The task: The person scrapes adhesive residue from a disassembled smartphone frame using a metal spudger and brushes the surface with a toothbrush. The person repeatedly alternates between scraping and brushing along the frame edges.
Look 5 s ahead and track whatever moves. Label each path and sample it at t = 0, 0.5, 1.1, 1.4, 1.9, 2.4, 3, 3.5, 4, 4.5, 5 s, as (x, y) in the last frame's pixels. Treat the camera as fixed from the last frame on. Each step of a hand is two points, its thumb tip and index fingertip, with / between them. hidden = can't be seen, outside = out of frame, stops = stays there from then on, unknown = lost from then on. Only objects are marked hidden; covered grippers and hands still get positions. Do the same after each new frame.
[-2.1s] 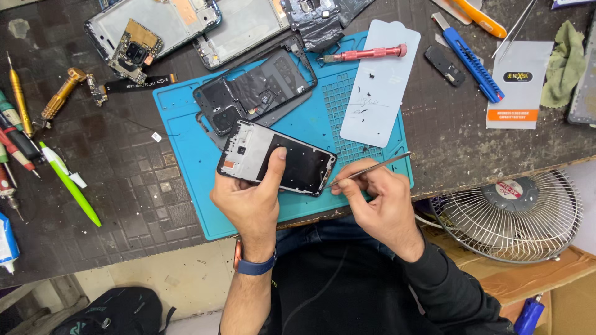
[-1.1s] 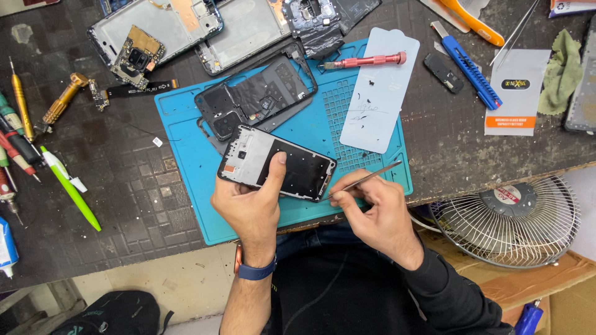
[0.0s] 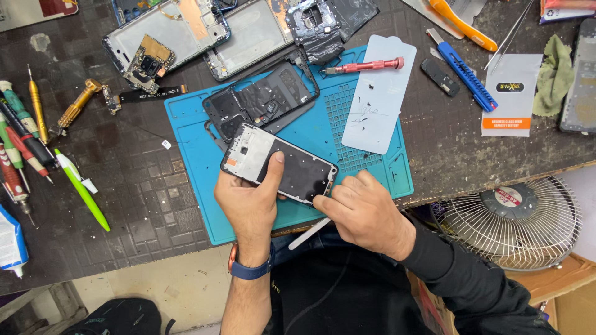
black and silver smartphone frame: (279, 165) (269, 175) (293, 213) (300, 216) (310, 225) (303, 222) (291, 220) (256, 230) (275, 225) (306, 201) (295, 179)
flat metal spudger: (322, 223) (373, 190) (374, 172) (368, 173) (362, 172) (356, 173) (362, 184) (423, 229) (402, 202) (376, 150) (409, 172)
left hand: (277, 156)/(263, 150) (263, 166)/(244, 160) (298, 220)/(290, 228) (305, 225)/(296, 232) (316, 237)/(288, 250) (310, 233)/(304, 247) (297, 231)/(286, 249) (244, 246)/(221, 220) (261, 237)/(227, 220) (290, 217)/(286, 208) (287, 194)/(259, 177)
right hand: (329, 206)/(317, 199) (356, 195)/(360, 191) (352, 180)/(353, 173) (350, 179)/(352, 172) (347, 177)/(352, 172) (345, 178)/(354, 175) (355, 189)/(360, 184) (413, 242)/(414, 247) (380, 215)/(378, 195) (371, 171)/(360, 174) (392, 177)/(389, 172)

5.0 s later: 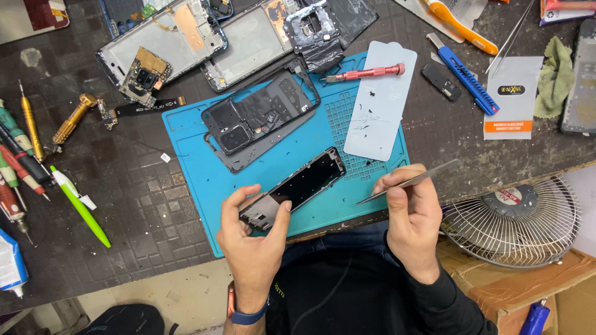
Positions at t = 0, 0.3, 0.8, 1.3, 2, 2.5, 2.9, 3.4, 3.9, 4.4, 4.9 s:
flat metal spudger: (408, 181) (398, 179) (401, 174) (400, 172) (397, 165) (397, 183) (390, 189) (394, 160) (392, 159) (391, 154) (395, 157)
left hand: (285, 206)/(257, 189) (287, 200)/(263, 185) (287, 200)/(264, 185) (288, 200)/(266, 185) (286, 200)/(266, 186) (289, 203)/(270, 193) (288, 204)/(271, 193) (288, 201)/(267, 187) stops
right hand: (391, 187)/(387, 182) (380, 182)/(386, 172) (381, 174)/(388, 167) (378, 174)/(383, 166) (377, 171)/(374, 167) (386, 181)/(394, 176) (376, 184)/(383, 180) (385, 157)/(383, 156) (375, 162)/(373, 161) stops

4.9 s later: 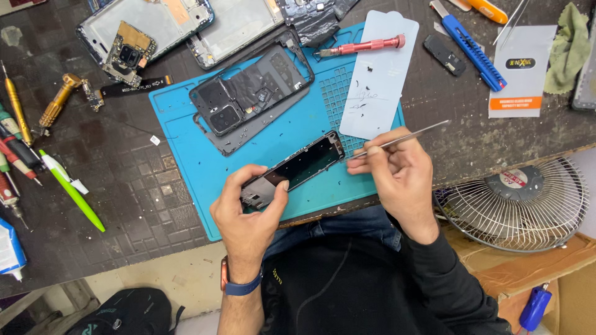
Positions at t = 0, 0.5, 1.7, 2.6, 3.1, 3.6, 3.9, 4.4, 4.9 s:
flat metal spudger: (397, 140) (396, 147) (344, 183) (400, 140) (428, 155) (402, 149) (395, 148) (387, 151) (396, 150)
right hand: (373, 146)/(370, 145) (369, 150)/(368, 149) (358, 176)/(346, 160) (396, 166)/(403, 156) (407, 155)/(405, 145) (391, 148)/(405, 139) (385, 144)/(399, 137) (378, 148)/(384, 144) (386, 146)/(395, 142)

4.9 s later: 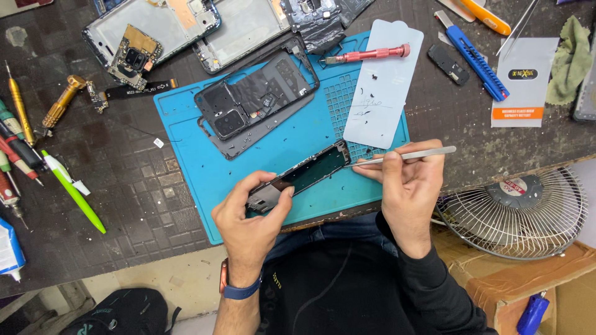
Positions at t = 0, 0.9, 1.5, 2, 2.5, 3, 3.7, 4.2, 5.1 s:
flat metal spudger: (400, 156) (387, 161) (374, 173) (400, 161) (376, 175) (367, 173) (355, 180) (370, 174) (374, 174)
right hand: (390, 152)/(399, 148) (376, 158)/(382, 157) (363, 171)/(370, 168) (381, 159)/(387, 158) (367, 170)/(374, 168) (354, 172)/(358, 171) (345, 177)/(349, 177) (350, 173)/(353, 172) (357, 173)/(362, 172)

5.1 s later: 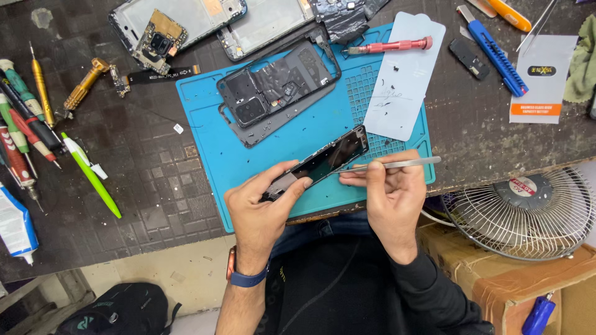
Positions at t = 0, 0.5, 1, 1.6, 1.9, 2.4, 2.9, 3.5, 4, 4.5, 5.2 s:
black and silver smartphone frame: (316, 165) (316, 167) (314, 167) (313, 164) (315, 165) (314, 164) (317, 163) (324, 159) (340, 177) (342, 183) (345, 191)
flat metal spudger: (390, 165) (385, 168) (363, 175) (359, 173) (355, 177) (357, 179) (377, 176) (404, 199) (378, 229) (385, 224) (393, 267)
left hand: (307, 181)/(294, 161) (305, 183)/(293, 164) (305, 181)/(292, 161) (305, 179)/(290, 160) (307, 180)/(293, 161) (306, 179)/(292, 161) (308, 180)/(292, 160) (313, 175)/(299, 161) (325, 189)/(313, 179) (329, 201)/(309, 187) (327, 216)/(304, 202)
right hand: (373, 164)/(378, 163) (363, 164)/(367, 163) (349, 172)/(351, 169) (345, 174)/(345, 173) (336, 177)/(336, 177) (338, 178)/(339, 179) (352, 178)/(351, 173) (391, 190)/(380, 185) (354, 218)/(350, 205) (358, 222)/(358, 212) (354, 242)/(357, 227)

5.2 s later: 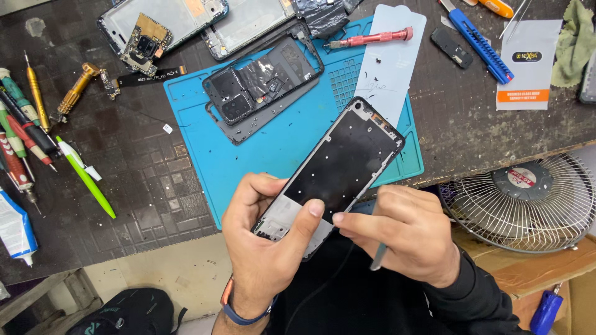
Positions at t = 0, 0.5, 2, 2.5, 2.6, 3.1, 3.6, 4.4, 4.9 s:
black and silver smartphone frame: (330, 178) (327, 177) (308, 145) (305, 142) (301, 144) (306, 162) (291, 168) (289, 165) (295, 157)
flat metal spudger: (381, 251) (370, 250) (362, 146) (395, 147) (388, 153) (421, 170) (465, 191) (381, 218) (362, 223)
left hand: (313, 203)/(291, 191) (314, 204)/(289, 191) (302, 162)/(289, 153) (298, 161)/(282, 146) (294, 160)/(279, 146) (296, 179)/(278, 163) (280, 191)/(262, 174) (299, 168)/(302, 166) (304, 160)/(302, 176)
right hand: (343, 229)/(343, 213) (340, 229)/(345, 226) (364, 140)/(361, 139) (398, 140)/(390, 142) (374, 148)/(362, 141) (336, 183)/(330, 172) (448, 198)/(432, 201) (367, 215)/(379, 206) (352, 219)/(361, 216)

